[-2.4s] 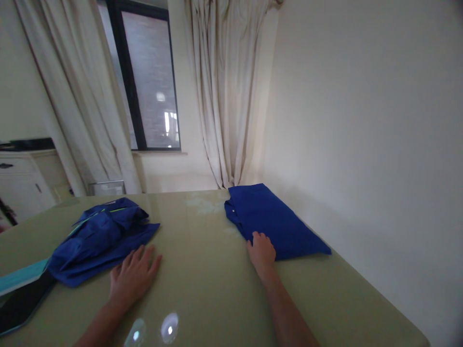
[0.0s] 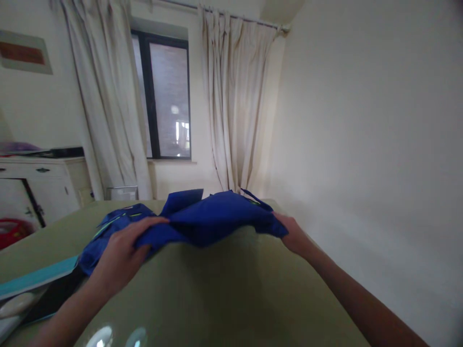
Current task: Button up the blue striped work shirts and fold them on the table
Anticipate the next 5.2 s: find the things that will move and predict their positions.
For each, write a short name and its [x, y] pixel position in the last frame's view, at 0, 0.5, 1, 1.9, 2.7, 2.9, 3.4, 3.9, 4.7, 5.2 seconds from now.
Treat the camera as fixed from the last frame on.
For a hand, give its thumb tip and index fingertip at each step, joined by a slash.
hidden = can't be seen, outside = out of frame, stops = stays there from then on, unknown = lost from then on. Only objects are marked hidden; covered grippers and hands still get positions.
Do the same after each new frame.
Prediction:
blue work shirt with neon stripes: [216, 217] [216, 272] [215, 249] stops
right hand: [275, 226]/[264, 217] [274, 277]/[260, 267] [221, 265]/[222, 248] [222, 299]/[226, 298] [224, 281]/[227, 273] [224, 282]/[225, 270] [226, 285]/[230, 289] [228, 275]/[232, 283] [227, 278]/[225, 277] [225, 281]/[226, 282]

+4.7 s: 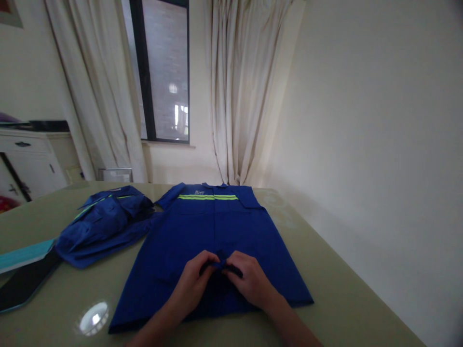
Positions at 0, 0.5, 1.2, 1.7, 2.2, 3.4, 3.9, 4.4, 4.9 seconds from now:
blue work shirt with neon stripes: [214, 239] [214, 240] [214, 238] [215, 239] [214, 244] [214, 250] stops
left hand: [214, 265]/[220, 265] [216, 269]/[217, 270] [215, 267]/[221, 272] [212, 272]/[211, 275] [210, 265]/[218, 259] [209, 268]/[216, 265] [211, 262]/[215, 264] [217, 266]/[220, 260] [213, 261]/[221, 256]
right hand: [223, 272]/[222, 270] [221, 274]/[222, 275] [225, 274]/[224, 274] [228, 259]/[232, 264] [231, 257]/[231, 269] [229, 258]/[226, 262] [219, 269]/[222, 267] [226, 264]/[218, 261] [222, 261]/[217, 258]

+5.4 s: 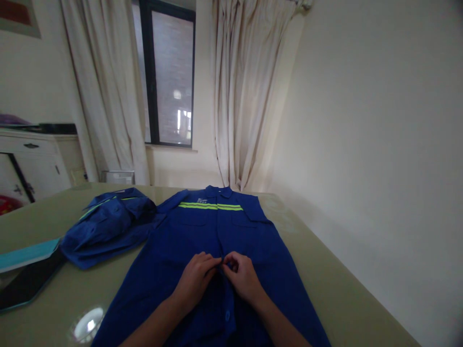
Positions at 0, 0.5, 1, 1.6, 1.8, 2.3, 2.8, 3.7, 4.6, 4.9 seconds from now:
right hand: [223, 266]/[222, 266] [224, 266]/[222, 265] [225, 267]/[221, 269] [215, 276]/[222, 262] [212, 287]/[221, 264] [229, 274]/[222, 269] [227, 271]/[220, 270] [227, 265]/[221, 266] stops

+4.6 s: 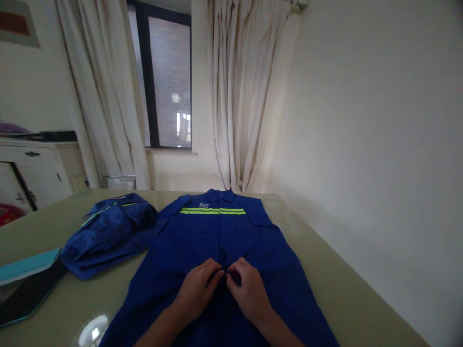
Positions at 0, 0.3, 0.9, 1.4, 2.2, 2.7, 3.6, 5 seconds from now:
left hand: [220, 272]/[223, 275] [220, 277]/[226, 277] [218, 273]/[222, 275] [217, 273]/[225, 281] [216, 274]/[219, 275] [211, 262]/[217, 259] [218, 255]/[226, 257] [220, 253]/[225, 253]
right hand: [229, 273]/[227, 276] [232, 273]/[231, 274] [231, 277]/[225, 277] [229, 278]/[226, 279] [228, 264]/[226, 272] [227, 263]/[223, 249] [226, 257]/[225, 260] [227, 254]/[225, 258]

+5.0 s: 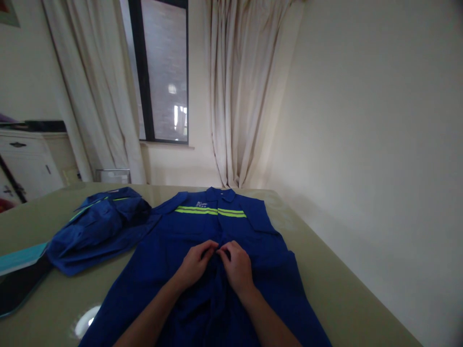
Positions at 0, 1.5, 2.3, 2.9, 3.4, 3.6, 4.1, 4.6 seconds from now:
blue work shirt with neon stripes: [216, 262] [219, 262] [219, 264] [219, 262] [218, 262] [218, 263] [218, 267] [218, 278]
left hand: [214, 249]/[220, 249] [218, 248]/[222, 241] [217, 243]/[221, 248] [215, 244]/[218, 246] [215, 242]/[218, 244] [215, 243]/[221, 245] [219, 254]/[224, 243] [217, 266]/[221, 255]
right hand: [222, 250]/[219, 254] [227, 241]/[223, 241] [222, 250]/[219, 250] [223, 245]/[218, 249] [221, 249]/[216, 250] [223, 248]/[219, 251] [232, 246]/[225, 241] [235, 239]/[230, 233]

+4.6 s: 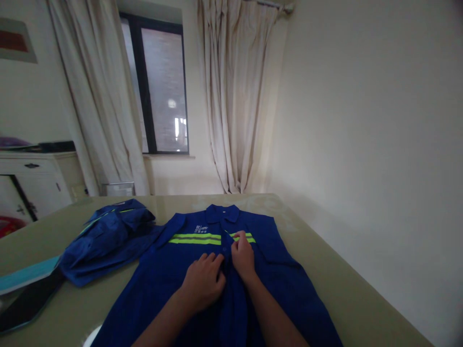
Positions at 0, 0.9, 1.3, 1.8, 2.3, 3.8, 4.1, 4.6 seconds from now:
blue work shirt with neon stripes: [222, 283] [222, 282] [223, 281] [224, 287] [222, 292] [221, 290] [222, 290] [221, 299]
left hand: [221, 270]/[225, 260] [220, 244]/[221, 246] [220, 242]/[222, 244] [223, 257]/[227, 245] [218, 257]/[223, 252] [221, 234]/[226, 231] [221, 238]/[225, 238] [229, 339]/[242, 304]
right hand: [237, 243]/[232, 238] [225, 246]/[223, 249] [226, 244]/[223, 247] [238, 246]/[230, 238] [227, 237]/[226, 235] [232, 229]/[230, 228] [241, 224]/[236, 224] [230, 227]/[232, 224]

